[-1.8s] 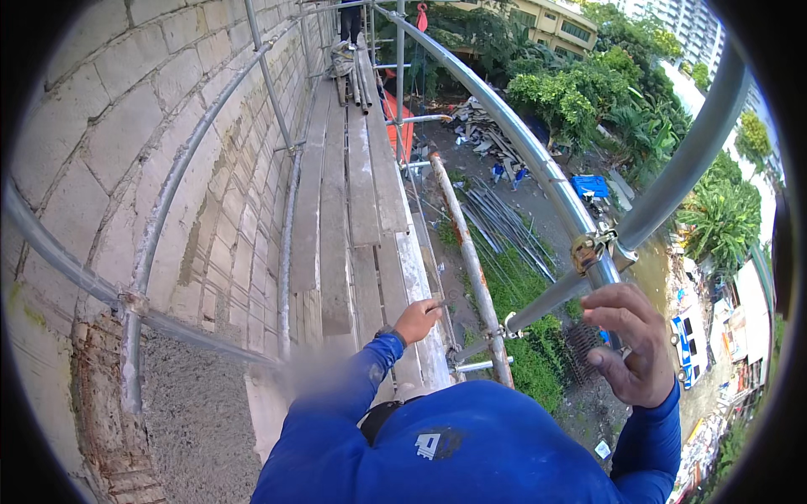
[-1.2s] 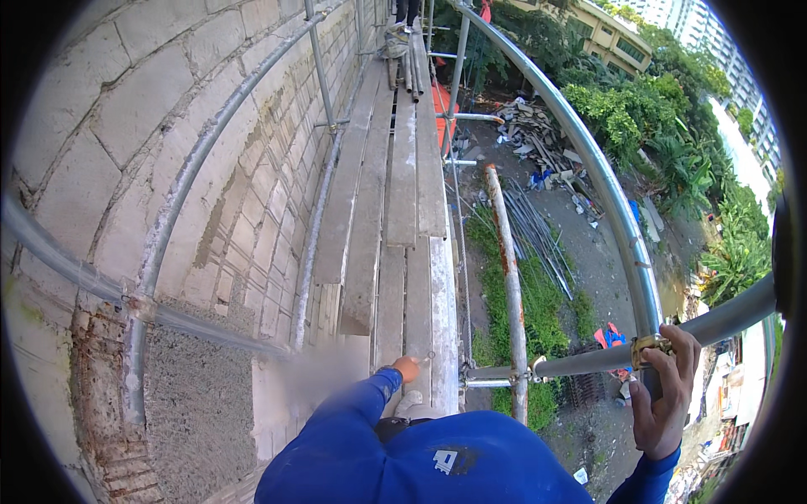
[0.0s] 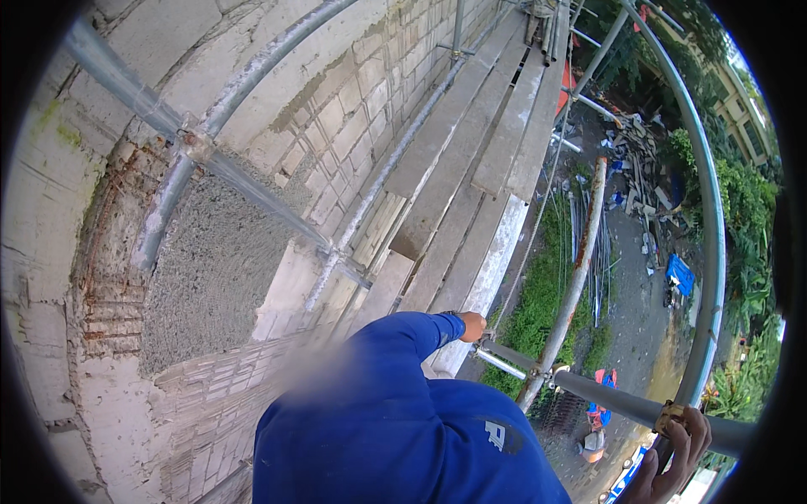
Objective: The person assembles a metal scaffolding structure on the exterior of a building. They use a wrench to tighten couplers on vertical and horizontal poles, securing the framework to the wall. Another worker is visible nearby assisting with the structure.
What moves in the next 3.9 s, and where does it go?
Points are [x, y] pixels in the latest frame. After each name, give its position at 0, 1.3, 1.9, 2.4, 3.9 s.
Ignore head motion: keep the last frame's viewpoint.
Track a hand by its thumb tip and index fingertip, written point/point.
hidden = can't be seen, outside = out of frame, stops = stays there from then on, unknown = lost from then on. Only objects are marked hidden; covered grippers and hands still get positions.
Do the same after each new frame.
metal wrench: [482, 334] [518, 342] [521, 346] [520, 338] [513, 368]
left hand: [475, 332]/[474, 333] [515, 352]/[516, 348] [517, 357]/[522, 355] [516, 354]/[519, 353] [515, 376]/[514, 372]
right hand: [661, 444]/[676, 417] [637, 462]/[661, 440] [643, 456]/[666, 431] [637, 467]/[663, 438] [666, 441]/[682, 415]

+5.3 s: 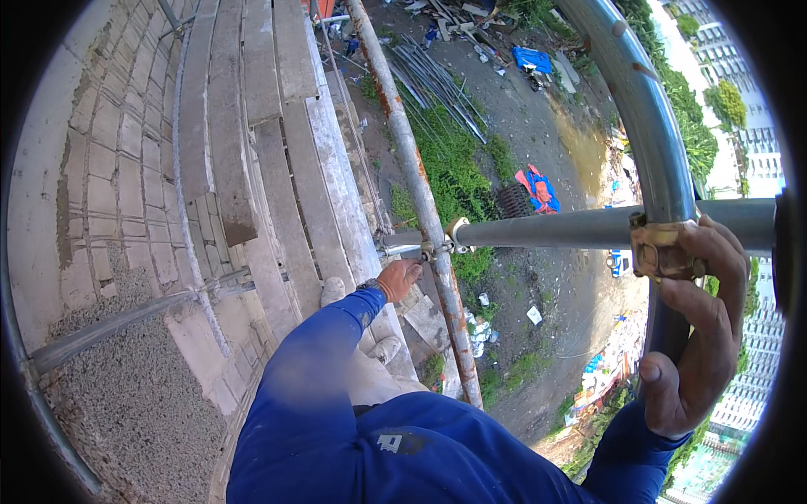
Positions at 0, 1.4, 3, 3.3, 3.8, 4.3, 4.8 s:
metal wrench: [414, 263] [414, 288] [413, 274] [416, 272] [411, 264] [420, 254] [405, 295]
left hand: [422, 267]/[415, 272] [418, 258]/[427, 277] [426, 254]/[426, 264] [422, 254]/[425, 268] [430, 258]/[424, 261] [428, 263]/[420, 255] [407, 285]/[418, 294]

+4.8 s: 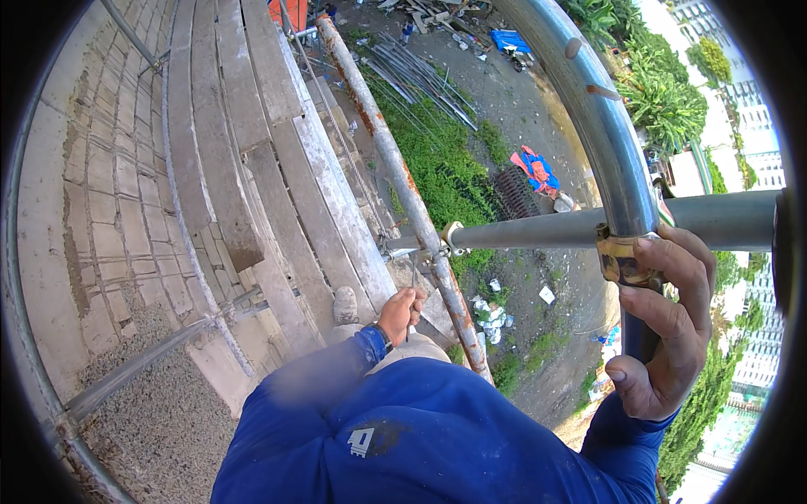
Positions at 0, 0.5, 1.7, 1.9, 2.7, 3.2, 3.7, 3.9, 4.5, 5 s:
metal wrench: [411, 300] [410, 296] [438, 292] [440, 298] [407, 256] [404, 229] [442, 251] [456, 296] [436, 300] [429, 289]
left hand: [412, 291]/[423, 298] [412, 297]/[423, 296] [444, 291]/[449, 298] [441, 294]/[442, 297] [406, 259]/[407, 254] [396, 225]/[391, 211] [458, 258]/[446, 251] [476, 310]/[465, 304] [456, 325]/[454, 331] [444, 306]/[439, 320]
right hand: [590, 381]/[627, 297] [598, 376]/[626, 294] [593, 379]/[624, 296] [595, 382]/[625, 300] [603, 396]/[631, 310] [590, 391]/[622, 309] [587, 388]/[621, 307] [587, 387]/[622, 305] stops

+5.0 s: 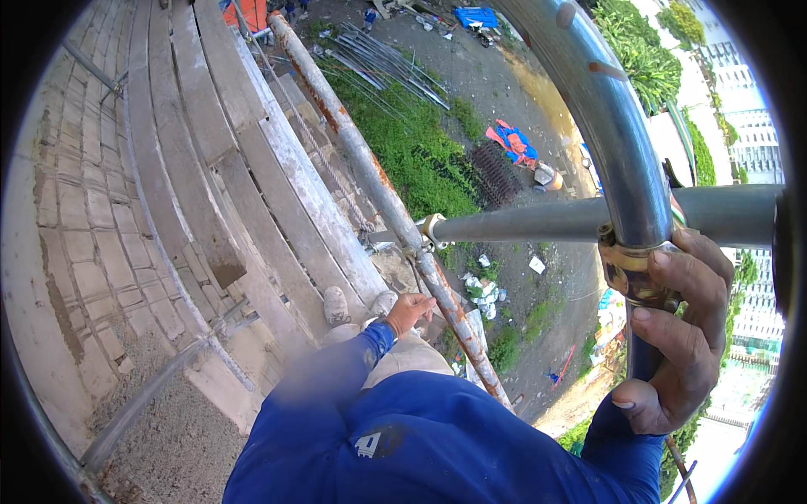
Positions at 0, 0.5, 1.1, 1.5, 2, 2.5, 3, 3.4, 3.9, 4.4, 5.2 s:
metal wrench: [417, 285] [401, 266] [388, 243] [385, 240] [382, 238] [386, 240] [408, 227] [448, 303] [428, 281] [428, 292] [389, 244]
left hand: [434, 301]/[431, 316] [411, 281]/[408, 283] [389, 254]/[380, 250] [380, 251]/[370, 249] [380, 258]/[378, 242] [375, 215]/[374, 223] [421, 215]/[417, 220] [470, 307]/[454, 296] [449, 325]/[442, 308] [448, 315]/[441, 304] [375, 238]/[377, 235]
right hand: [600, 409]/[633, 320] [599, 404]/[639, 317] [465, 358]/[471, 335] [412, 265]/[435, 252] [410, 263]/[433, 254] [410, 265]/[433, 253] [413, 263]/[434, 251] [429, 280]/[435, 256] [431, 266]/[432, 256] [414, 264]/[410, 261] [414, 267]/[413, 258]

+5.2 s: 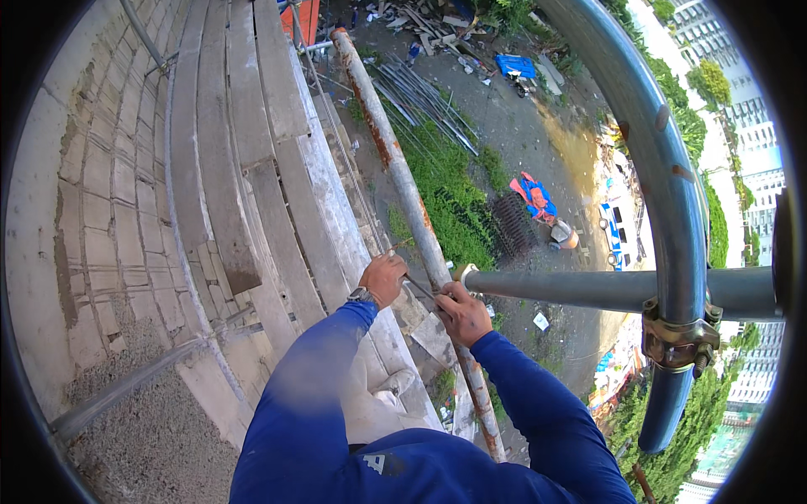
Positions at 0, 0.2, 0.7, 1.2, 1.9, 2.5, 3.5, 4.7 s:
metal wrench: [415, 283] [421, 290] [421, 290] [433, 323] [454, 338] [444, 332] [416, 287] [444, 270]
left hand: [402, 276]/[404, 273] [411, 286]/[412, 279] [411, 288]/[413, 280] [439, 336]/[438, 337] [453, 321]/[460, 334] [453, 339]/[453, 349] [406, 285]/[408, 278] [437, 310]/[431, 302]
right hand: [439, 311]/[440, 303] [438, 310]/[440, 303] [441, 315]/[439, 299] [445, 318]/[439, 295] [460, 348]/[466, 325] [465, 355]/[468, 332] [465, 354]/[471, 332] [442, 285]/[445, 282]

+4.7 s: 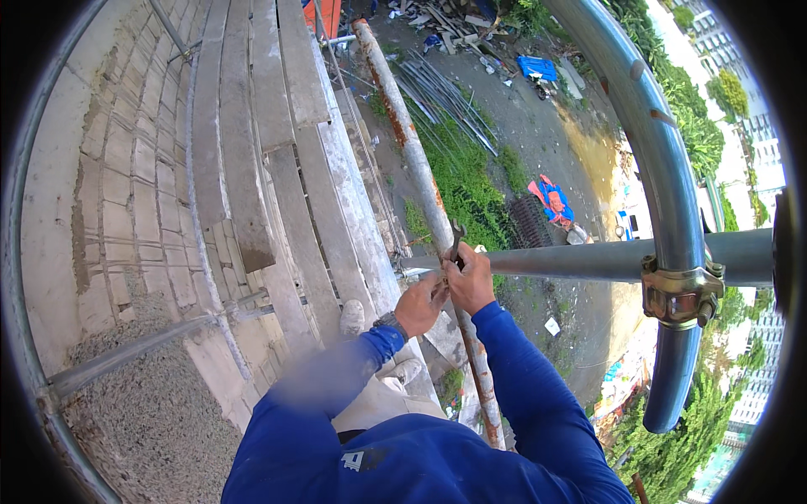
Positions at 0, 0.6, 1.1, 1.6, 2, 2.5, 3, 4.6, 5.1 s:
metal wrench: [453, 249] [462, 296] [445, 316] [435, 308] [436, 311] [437, 314] [438, 318] [440, 310] [411, 257]
left hand: [444, 289]/[439, 281] [437, 272]/[435, 288] [441, 274]/[429, 287] [447, 284]/[431, 282] [450, 292]/[438, 282] [446, 287]/[435, 280] [439, 277]/[429, 286] [449, 284]/[431, 279] [450, 292]/[441, 279]
right hand: [450, 263]/[453, 260] [485, 315]/[485, 318] [457, 341]/[452, 339] [436, 327]/[420, 326] [412, 287]/[406, 280] [403, 310]/[405, 300] [440, 348]/[440, 339] [438, 337]/[434, 337] [408, 285]/[409, 282]

